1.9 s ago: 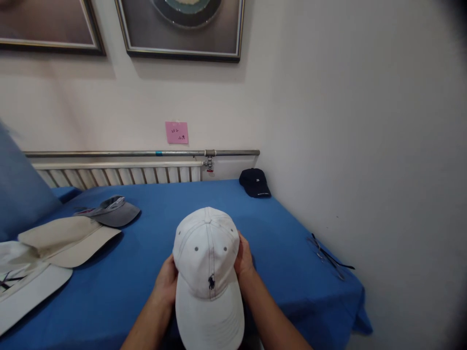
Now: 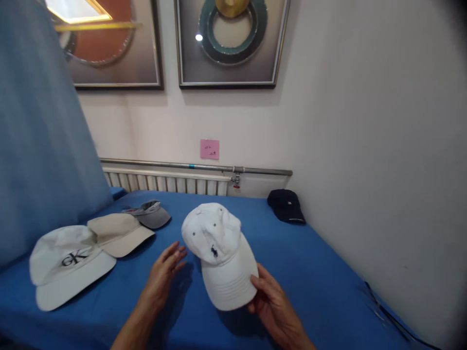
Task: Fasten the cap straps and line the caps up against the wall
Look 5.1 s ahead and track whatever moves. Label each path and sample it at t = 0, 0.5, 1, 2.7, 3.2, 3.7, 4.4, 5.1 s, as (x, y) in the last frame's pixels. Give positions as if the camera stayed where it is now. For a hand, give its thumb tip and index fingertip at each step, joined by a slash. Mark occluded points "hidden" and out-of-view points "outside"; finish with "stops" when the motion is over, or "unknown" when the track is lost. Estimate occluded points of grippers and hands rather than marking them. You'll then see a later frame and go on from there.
white cap with polo logo: (219, 253) (264, 210) (258, 214) (219, 226) (229, 211) (257, 195) (260, 196) (260, 201)
right hand: (247, 272)/(241, 262) (273, 238)/(273, 230) (266, 240)/(266, 231) (245, 233)/(240, 234) (250, 223)/(248, 225) (267, 205)/(265, 207) (267, 206)/(269, 211) (270, 212)/(267, 213)

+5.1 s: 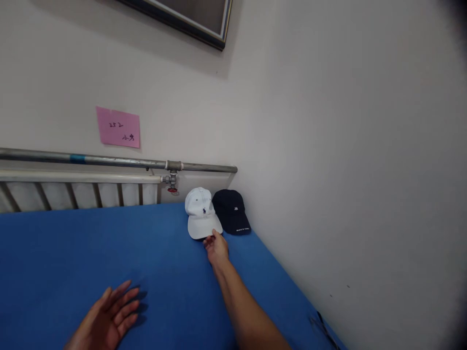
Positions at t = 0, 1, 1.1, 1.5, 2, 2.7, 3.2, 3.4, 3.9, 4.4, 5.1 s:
gray baseball cap: outside outside outside outside outside (154, 301) (150, 310) (148, 311) (151, 311) (151, 306) (149, 306)
left hand: (121, 290)/(129, 283) outside outside outside (86, 316)/(89, 311) (94, 327)/(92, 323) outside outside outside outside outside
right hand: (214, 226)/(211, 228) (182, 297)/(185, 290) (183, 297)/(185, 289) (178, 294)/(178, 293) (172, 316)/(176, 282) (172, 297)/(170, 289) (183, 336)/(160, 318) outside outside (161, 313)/(151, 316) outside/(135, 349)

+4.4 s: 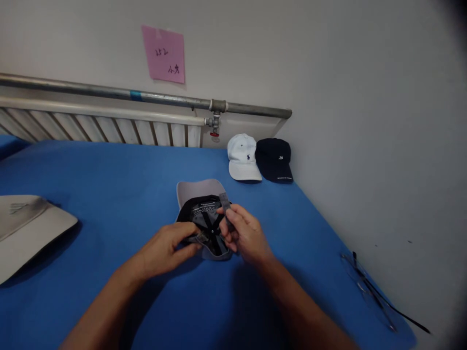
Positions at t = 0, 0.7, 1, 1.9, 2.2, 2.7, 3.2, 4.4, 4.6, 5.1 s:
left hand: (200, 245)/(205, 243) (196, 231)/(199, 231) (196, 232)/(198, 232) (201, 241)/(198, 242) (202, 239)/(199, 240) (201, 239)/(197, 237) (200, 241)/(192, 244) (184, 240)/(180, 244) (183, 241)/(180, 245) (191, 247)/(199, 236)
right hand: (226, 207)/(218, 210) (208, 226)/(206, 226) (209, 228)/(207, 230) (207, 244)/(209, 244) (206, 243)/(208, 245) (206, 243)/(203, 234) (198, 250)/(196, 240) (199, 250)/(196, 237) (199, 250)/(196, 240) (202, 243)/(202, 234)

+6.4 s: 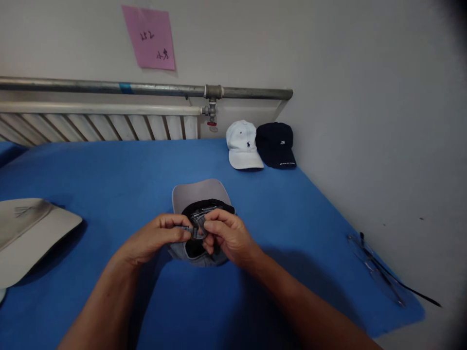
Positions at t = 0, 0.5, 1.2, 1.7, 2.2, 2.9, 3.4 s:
left hand: (193, 234)/(194, 235) (193, 233)/(193, 236) (196, 237)/(196, 238) (198, 248)/(199, 247) (196, 233)/(193, 237) (197, 231)/(196, 233) (187, 229)/(182, 234)
right hand: (204, 222)/(204, 226) (203, 230)/(208, 234) (203, 237)/(207, 238) (201, 248)/(205, 249) (195, 245)/(197, 229) (196, 241)/(195, 231) (198, 239)/(197, 229)

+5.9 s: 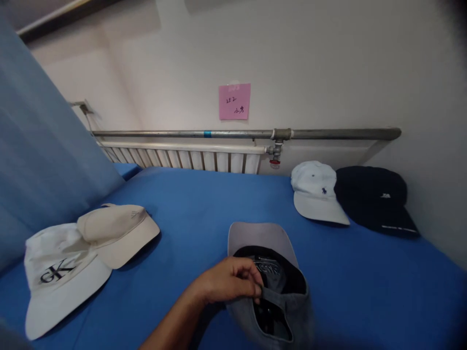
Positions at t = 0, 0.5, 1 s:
left hand: (262, 295)/(261, 289) (262, 294)/(261, 288) (256, 287)/(257, 278)

